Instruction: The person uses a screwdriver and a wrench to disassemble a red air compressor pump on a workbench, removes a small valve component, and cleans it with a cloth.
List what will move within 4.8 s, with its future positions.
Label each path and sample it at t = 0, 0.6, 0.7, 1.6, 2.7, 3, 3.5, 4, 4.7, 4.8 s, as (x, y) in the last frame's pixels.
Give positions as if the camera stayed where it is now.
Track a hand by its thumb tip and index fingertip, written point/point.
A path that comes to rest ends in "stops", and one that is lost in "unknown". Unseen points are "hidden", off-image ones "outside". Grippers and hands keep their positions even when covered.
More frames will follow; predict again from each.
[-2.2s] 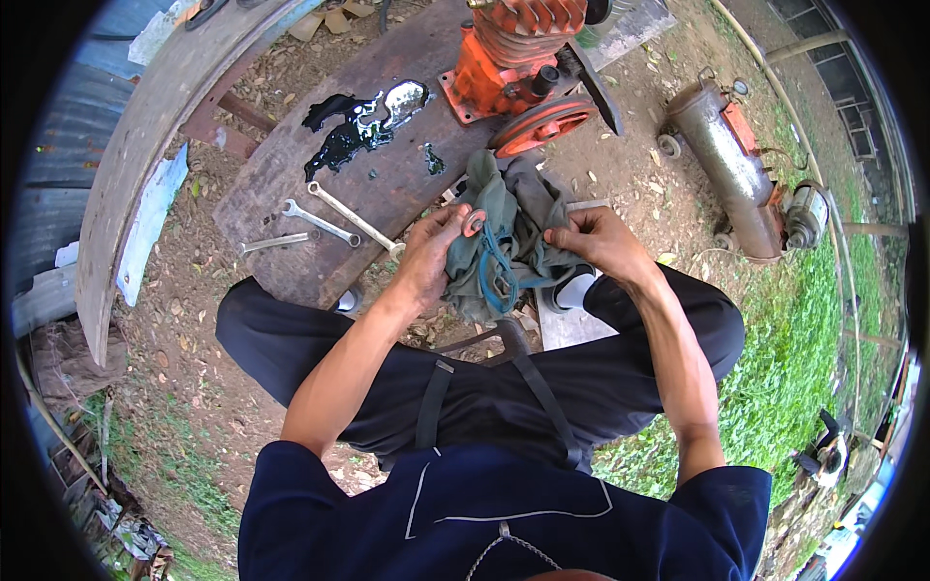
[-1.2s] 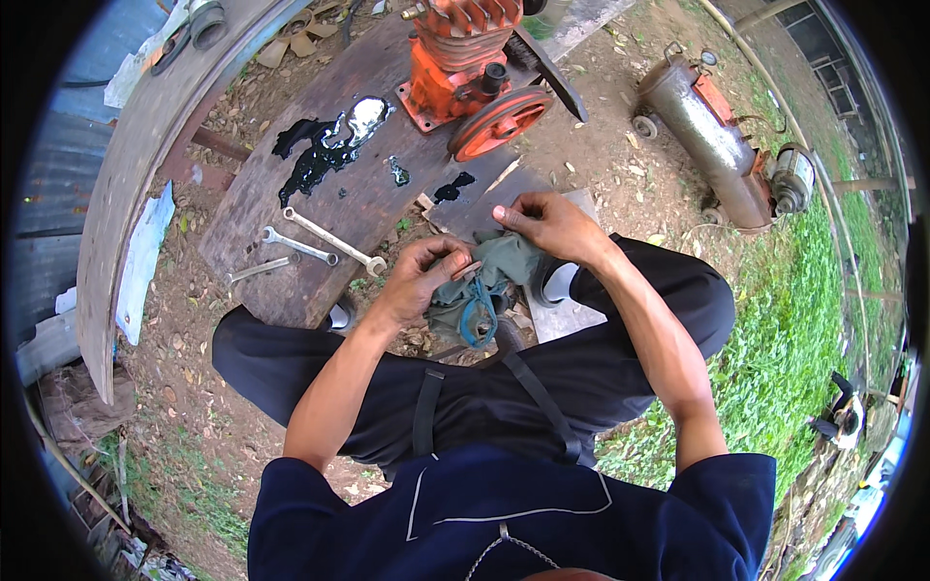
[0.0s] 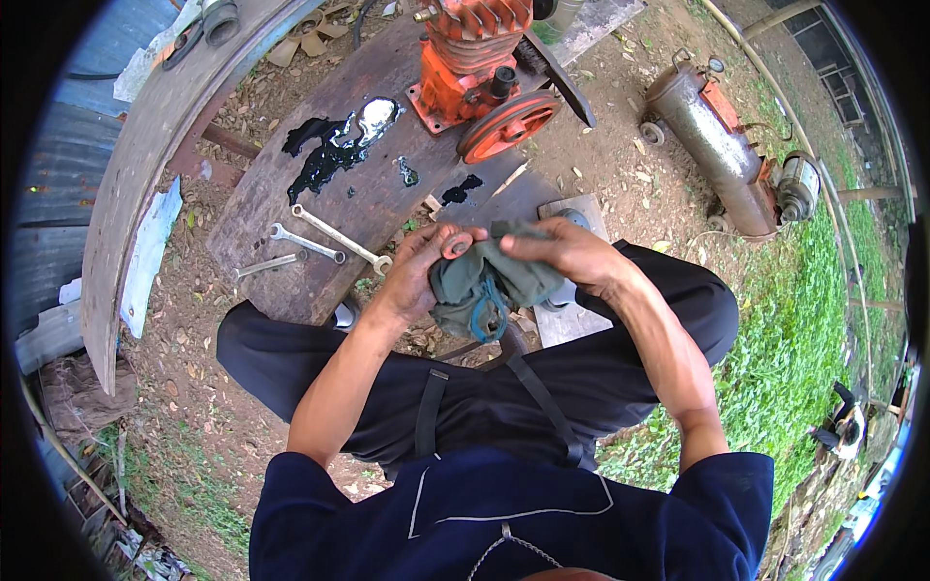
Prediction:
dark green cloth rag: (491, 279) (487, 245) (488, 242) (507, 244) (485, 230) (481, 222) (477, 217) (487, 226) (479, 220) (472, 220)
small round red metal disc with bolt: (456, 245) (452, 239) (455, 247) (480, 250) (468, 250) (466, 246) (467, 236) (458, 237) (451, 231) (449, 231)
left hand: (444, 224)/(470, 235) (448, 229)/(456, 239) (454, 234)/(457, 243) (482, 266)/(483, 249) (463, 253)/(462, 241) (463, 246)/(461, 239) (470, 251)/(465, 238) (461, 257)/(457, 228) (443, 235)/(455, 217) (446, 237)/(456, 219)
right hand: (505, 239)/(501, 257) (495, 277)/(479, 239) (477, 281)/(468, 251) (494, 254)/(488, 232) (480, 248)/(479, 232) (476, 241)/(482, 226) (474, 233)/(483, 224) (489, 256)/(483, 237) (481, 241)/(481, 213) (478, 240)/(475, 213)

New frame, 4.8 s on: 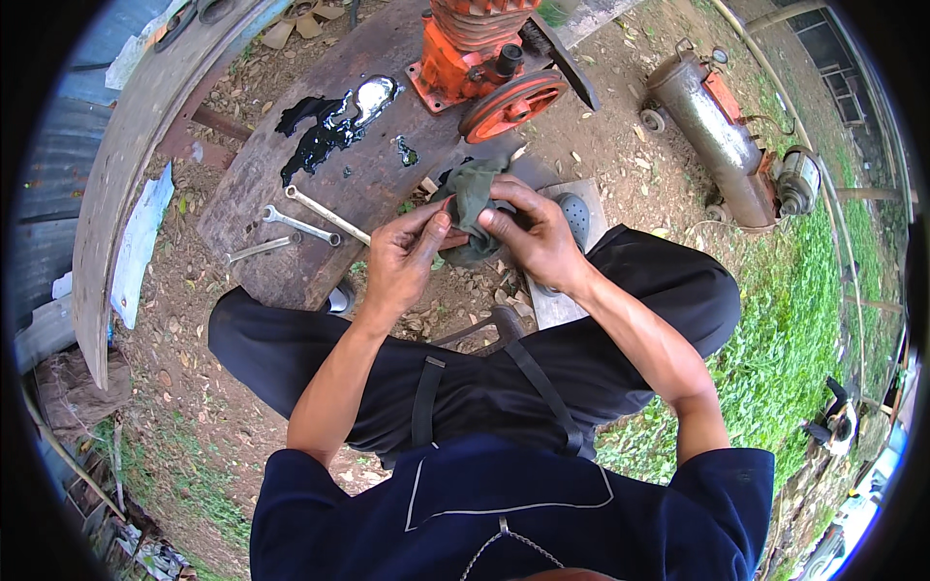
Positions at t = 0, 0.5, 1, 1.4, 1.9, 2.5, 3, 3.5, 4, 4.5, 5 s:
dark green cloth rag: (474, 200) (471, 245) (473, 219) (478, 212) (457, 218) (484, 211) (455, 214) (498, 213) (563, 189) (461, 212) (482, 230)
small round red metal disc with bolt: (449, 212) (445, 209) (441, 206) (436, 197) (447, 215) (454, 205) (459, 225) (405, 198) (424, 197) (444, 208) (466, 219)
left hand: (447, 218)/(457, 199) (455, 240)/(461, 229) (426, 203)/(438, 193) (417, 199)/(432, 190) (441, 220)/(448, 211) (437, 208)/(446, 201) (453, 230)/(451, 219) (388, 195)/(396, 184) (405, 197)/(421, 183) (450, 232)/(448, 220) (451, 225)/(452, 210)
right hand: (480, 221)/(476, 193) (469, 235)/(471, 217) (484, 227)/(486, 204) (485, 212)/(495, 190) (469, 233)/(457, 180) (499, 181)/(494, 166) (476, 216)/(470, 202) (564, 172)/(564, 151) (657, 181)/(662, 155) (470, 230)/(467, 215) (494, 193)/(490, 181)

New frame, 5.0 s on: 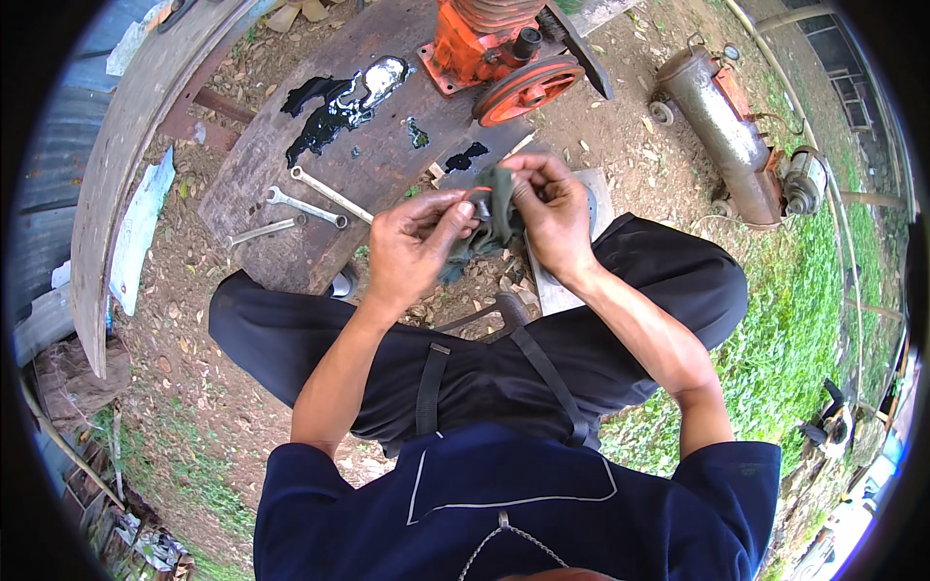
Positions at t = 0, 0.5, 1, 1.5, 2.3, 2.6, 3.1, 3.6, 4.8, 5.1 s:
dark green cloth rag: (494, 215) (474, 195) (476, 212) (491, 215) (493, 217) (476, 227) (483, 225) (497, 209) (525, 189) (489, 184)
small round red metal disc with bolt: (478, 203) (473, 204) (467, 205) (481, 193) (478, 189) (476, 190) (473, 192) (468, 199) (463, 216) (477, 223)
left hand: (463, 209)/(463, 194) (468, 211)/(466, 200) (461, 203)/(461, 193) (473, 201)/(477, 188) (469, 198)/(469, 185) (464, 223)/(467, 212) (467, 205)/(464, 192) (452, 196)/(454, 188) (447, 223)/(456, 203) (462, 224)/(471, 208)
right hand: (507, 178)/(504, 166) (486, 200)/(488, 182) (488, 196)/(481, 175) (499, 184)/(497, 170) (496, 185)/(494, 172) (489, 213)/(483, 206) (490, 199)/(489, 185) (516, 175)/(512, 157) (557, 180)/(563, 163) (500, 215)/(495, 190)

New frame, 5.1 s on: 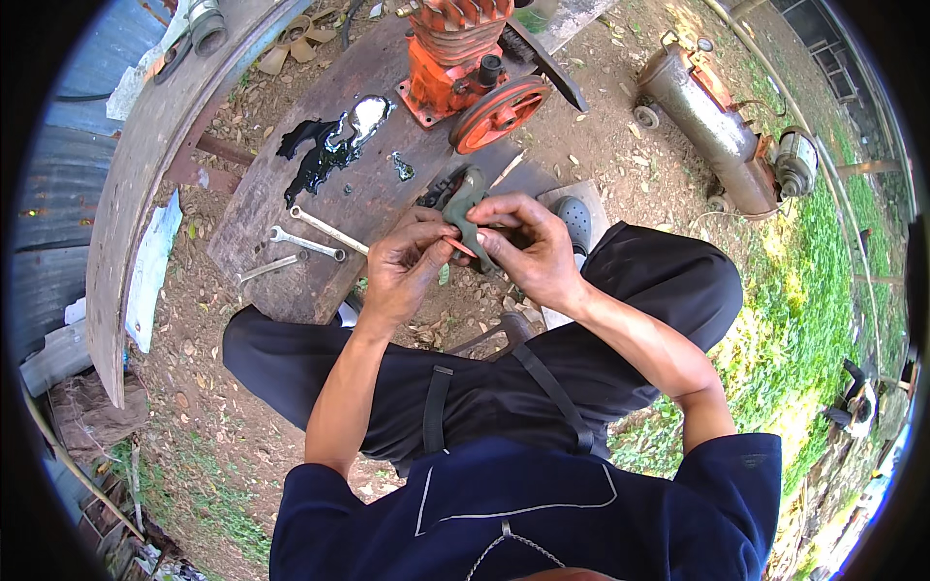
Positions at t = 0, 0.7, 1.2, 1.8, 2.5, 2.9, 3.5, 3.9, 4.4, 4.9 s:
dark green cloth rag: (465, 208) (471, 254) (473, 253) (504, 240) (482, 242) (509, 238) (623, 191) (637, 180) (561, 207) (561, 207)
small round red metal disc with bolt: (459, 245) (471, 231) (463, 236) (466, 236) (468, 221) (494, 209) (405, 165) (429, 205) (467, 225) (490, 197)
left hand: (445, 248)/(453, 232) (464, 245)/(463, 225) (457, 241)/(455, 230) (456, 243)/(454, 230) (470, 235)/(464, 219) (494, 229)/(483, 207) (389, 172)/(394, 160) (418, 203)/(427, 194) (472, 223)/(466, 214) (489, 193)/(482, 186)
right hand: (478, 236)/(472, 213) (478, 221)/(478, 205) (478, 238)/(470, 213) (509, 208)/(509, 193) (483, 225)/(480, 211) (523, 212)/(524, 194) (721, 151)/(735, 133) (735, 101)/(731, 85) (522, 234)/(511, 210) (495, 212)/(493, 183)

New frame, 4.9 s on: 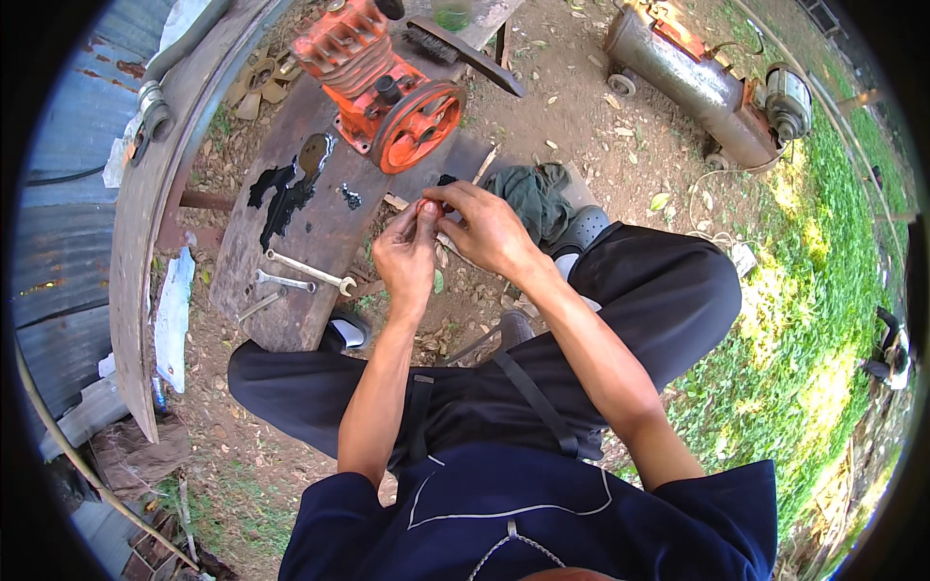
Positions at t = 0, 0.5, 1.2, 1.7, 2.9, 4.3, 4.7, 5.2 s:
dark green cloth rag: (530, 200) (530, 200) (530, 200) (530, 200) (525, 206) (552, 212) (562, 202) (549, 210)
small round red metal disc with bolt: (432, 209) (435, 175) (444, 225) (308, 236) (322, 232) stops
left hand: (429, 206)/(427, 198) (420, 175)/(420, 165) (438, 228)/(436, 221) (338, 231)/(331, 220) (342, 248)/(332, 239) (509, 197)/(511, 206) (514, 263)/(502, 248) (473, 208)/(482, 205)
right hand: (439, 222)/(431, 195) (445, 178)/(449, 157) (442, 232)/(446, 225) (472, 203)/(473, 199) (504, 201)/(517, 189) (584, 162)/(577, 165) (611, 139)/(605, 138) (633, 132)/(624, 136)

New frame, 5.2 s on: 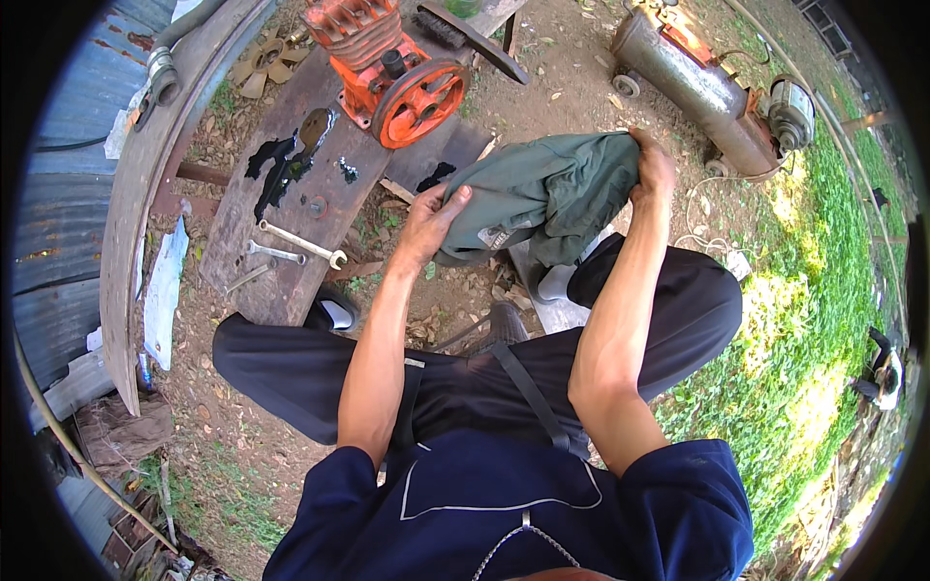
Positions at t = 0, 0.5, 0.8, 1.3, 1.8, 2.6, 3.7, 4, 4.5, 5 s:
dark green cloth rag: (545, 196) (527, 219) (535, 224) (445, 173) (522, 180) (544, 158) (443, 224) (435, 143) (435, 157) (426, 164)
left hand: (469, 188)/(478, 187) (529, 168)/(545, 189) (530, 190)/(528, 199) (371, 152)/(371, 140) (505, 257)/(493, 221) (486, 212)/(469, 182) (424, 179)/(411, 184) (377, 132)/(369, 115) stops
right hand: (634, 127)/(624, 130) (533, 161)/(548, 177) (539, 185)/(542, 202) (495, 150)/(467, 129) (589, 142)/(558, 109) (625, 135)/(612, 101) (435, 188)/(446, 165) (398, 179)/(410, 135) (417, 173)/(413, 157) (412, 198)/(407, 177)

